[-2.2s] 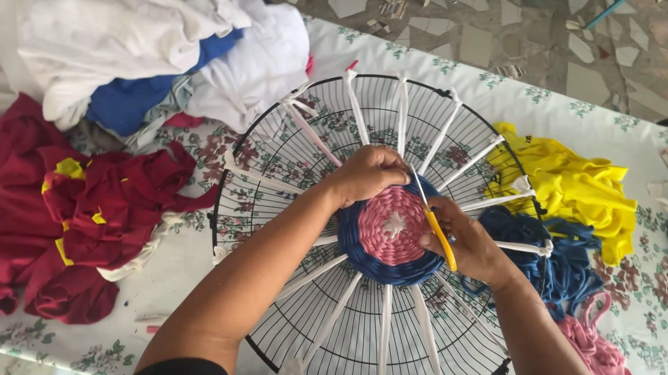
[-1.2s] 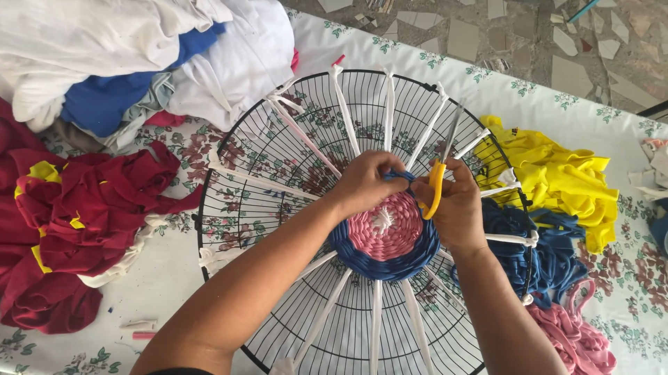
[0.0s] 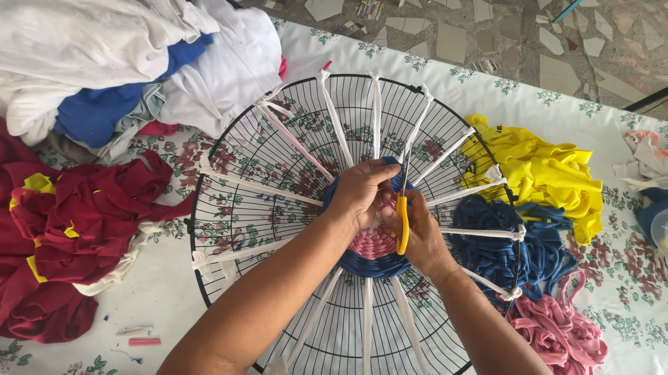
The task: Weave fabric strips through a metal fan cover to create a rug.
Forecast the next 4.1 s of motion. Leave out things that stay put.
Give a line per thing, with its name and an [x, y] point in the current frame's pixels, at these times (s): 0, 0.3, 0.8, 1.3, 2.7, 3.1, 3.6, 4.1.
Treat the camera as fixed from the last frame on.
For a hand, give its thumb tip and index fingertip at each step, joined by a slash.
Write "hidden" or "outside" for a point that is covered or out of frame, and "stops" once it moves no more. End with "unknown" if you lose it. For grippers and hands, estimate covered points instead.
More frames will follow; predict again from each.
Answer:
yellow-handled scissors: [402, 198] [399, 201] [401, 204] [398, 204] [409, 213] [430, 171] [432, 158] [439, 157]
blue fabric strip with short tail: [398, 173] [396, 174] [394, 173] [396, 174] [382, 174] [398, 181] [402, 176] [408, 179]
left hand: [401, 164]/[390, 169] [400, 167]/[388, 165] [395, 164]/[386, 163] [399, 166]/[389, 163] [385, 182]/[384, 169] [397, 180]/[390, 176] [403, 174]/[395, 175] [404, 177]/[398, 177]
right hand: [386, 212]/[391, 195] [381, 215]/[389, 195] [377, 219]/[391, 200] [374, 216]/[389, 198] [398, 229]/[409, 210] [401, 190]/[423, 166] [406, 181]/[427, 157] [417, 178]/[431, 152]

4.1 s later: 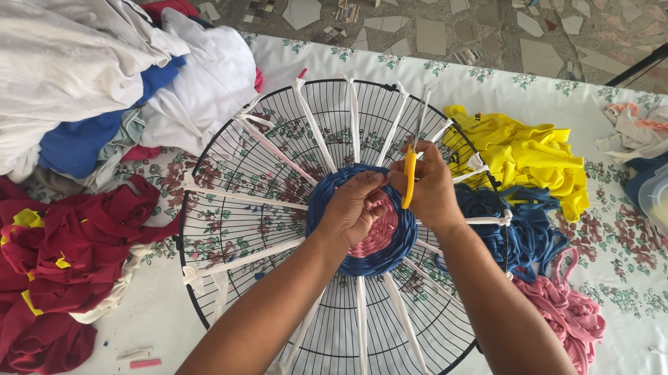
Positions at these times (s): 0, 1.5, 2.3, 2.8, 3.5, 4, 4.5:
yellow-handled scissors: [412, 153] [357, 189] [362, 174] [383, 165] [384, 168] [371, 200] [367, 208]
blue fabric strip with short tail: [385, 178] [356, 189] [358, 186] [358, 188] [358, 188] [355, 172] [355, 177]
left hand: [381, 176]/[376, 177] [356, 184]/[359, 193] [357, 194]/[358, 197] [354, 186]/[356, 190] [357, 190]/[357, 193] [354, 163]/[354, 165] [354, 175]/[355, 179]
right hand: [393, 176]/[403, 149] [369, 202]/[357, 170] [363, 197]/[358, 165] [367, 188]/[372, 169] [363, 190]/[372, 169] [357, 216]/[359, 205] [353, 220]/[349, 214]

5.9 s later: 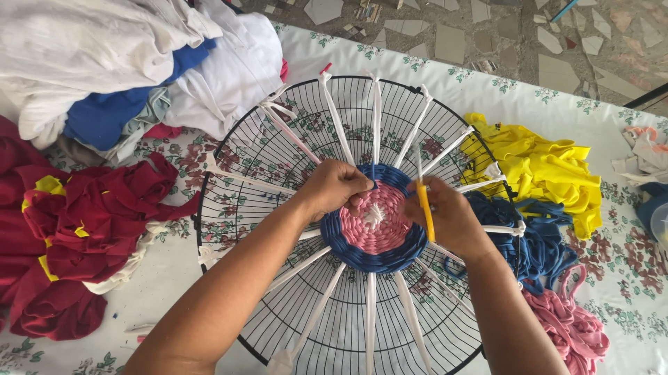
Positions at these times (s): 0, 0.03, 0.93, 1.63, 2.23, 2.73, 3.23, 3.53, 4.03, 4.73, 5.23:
yellow-handled scissors: [422, 187] [422, 179] [425, 156] [409, 156] [416, 156] [393, 195] [395, 203] [403, 202] [395, 222] [398, 222] [392, 221]
blue fabric strip with short tail: [374, 179] [373, 179] [389, 178] [382, 172] [386, 174] [378, 179] [377, 184] [371, 174] stops
left hand: [367, 184]/[368, 186] [367, 184]/[368, 186] [380, 185]/[386, 179] [379, 171]/[381, 173] [382, 178]/[383, 176] [374, 180]/[376, 187] [376, 193]/[365, 181] [372, 177]/[354, 155] [367, 175]/[352, 149] [361, 183]/[362, 159] [360, 182]/[353, 144]
right hand: [401, 212]/[403, 189] [402, 207]/[408, 178] [397, 176]/[405, 155] [390, 179]/[400, 154] [394, 181]/[400, 157] [386, 194]/[392, 179] [388, 198]/[391, 185] [398, 213]/[389, 224] [403, 231]/[385, 249] [417, 216]/[379, 242] [411, 217]/[374, 242]

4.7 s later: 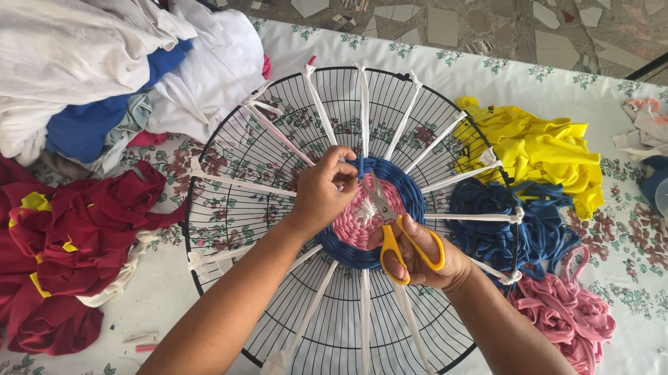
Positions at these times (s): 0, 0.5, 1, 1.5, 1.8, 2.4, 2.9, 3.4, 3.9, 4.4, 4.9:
yellow-handled scissors: [391, 220] [386, 219] [384, 221] [372, 226] [369, 225] [370, 220] [398, 178] [402, 178] [409, 169] [402, 165] [406, 185]
blue fabric strip with short tail: [360, 169] [360, 168] [359, 171] [355, 179] [356, 180] [356, 182] [362, 182] [367, 182] [369, 173] [370, 169] [364, 171]
left hand: [353, 181]/[353, 157] [352, 181]/[343, 143] [349, 186]/[337, 157] [346, 200]/[334, 173] [346, 199]/[336, 176] [348, 201]/[336, 178] [361, 200]/[362, 186] [368, 203]/[376, 200] [369, 186]/[371, 183] [367, 172]/[368, 175] [366, 179]/[368, 183]
right hand: [409, 213]/[373, 241] [404, 215]/[369, 241] [399, 215]/[366, 244] [370, 227]/[357, 250] [360, 228]/[351, 249] [356, 224]/[357, 252] [371, 197]/[378, 182] [376, 194]/[380, 183] [377, 189]/[384, 162] [375, 185]/[382, 161] [387, 214]/[404, 168]

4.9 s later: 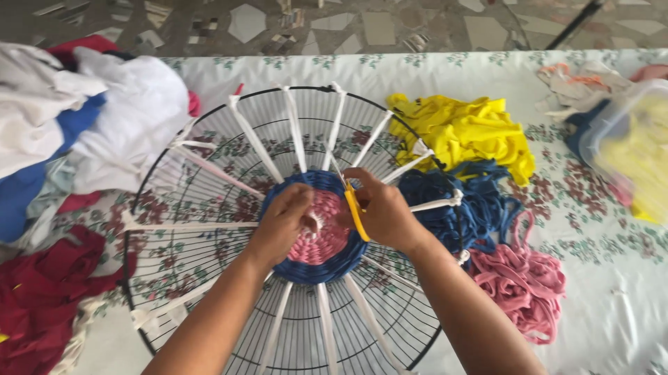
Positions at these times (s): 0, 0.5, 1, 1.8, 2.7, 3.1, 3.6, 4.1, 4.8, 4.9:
yellow-handled scissors: [349, 192] [474, 181] [460, 158] [338, 169] [336, 171] [331, 176] [330, 187] [339, 172] [325, 217] [330, 207]
long blue fabric strip: hidden hidden [482, 172] [317, 186] [311, 195] [312, 198] [311, 201] [315, 208] [309, 206] [308, 203]
left hand: [310, 193]/[314, 196] [296, 197]/[296, 205] [300, 206]/[299, 212] [317, 201]/[301, 195] [301, 193]/[291, 193] [306, 201]/[294, 196] [307, 206]/[295, 200] [310, 211]/[299, 203] stops
right hand: [336, 224]/[344, 175] [466, 200]/[479, 185] [454, 171]/[465, 164] [320, 190]/[319, 173] [315, 199]/[316, 175] [319, 200]/[318, 175] [314, 208]/[311, 180] [319, 201]/[315, 178] [315, 214]/[310, 201] [314, 213]/[313, 196]

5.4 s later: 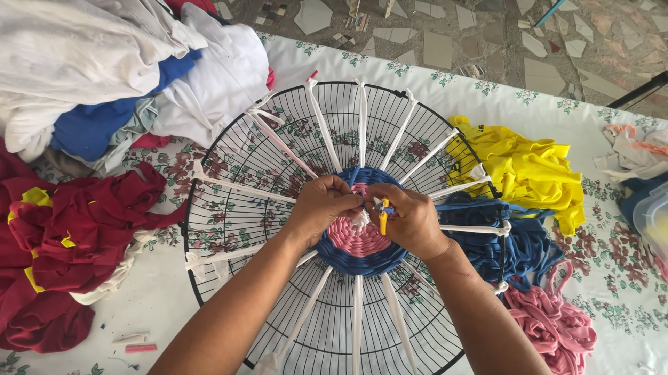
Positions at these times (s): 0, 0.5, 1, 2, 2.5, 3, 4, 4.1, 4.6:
yellow-handled scissors: [383, 208] [396, 188] [418, 195] [421, 192] [425, 201] [399, 226] [401, 233] [403, 235] [411, 240]
blue fabric strip with short tail: [354, 180] [358, 182] [360, 180] [351, 154] stops
long blue fabric strip: [371, 201] [367, 204] [370, 202] [377, 208] [379, 209] [387, 206] [372, 224] [372, 224] [390, 215]
left hand: [361, 200]/[348, 196] [368, 209]/[354, 197] [373, 198]/[356, 189] [373, 205]/[360, 198] [374, 206]/[372, 205] [383, 198]/[381, 194] [383, 197]/[379, 193] [383, 199]/[380, 195] [381, 209]/[382, 206]
right hand: [369, 209]/[370, 189] [370, 215]/[373, 195] [380, 194]/[392, 185] [383, 206]/[396, 191] [384, 213]/[393, 197] [376, 257]/[377, 223] [383, 259]/[389, 240] [387, 261]/[391, 242] [398, 267]/[406, 243]

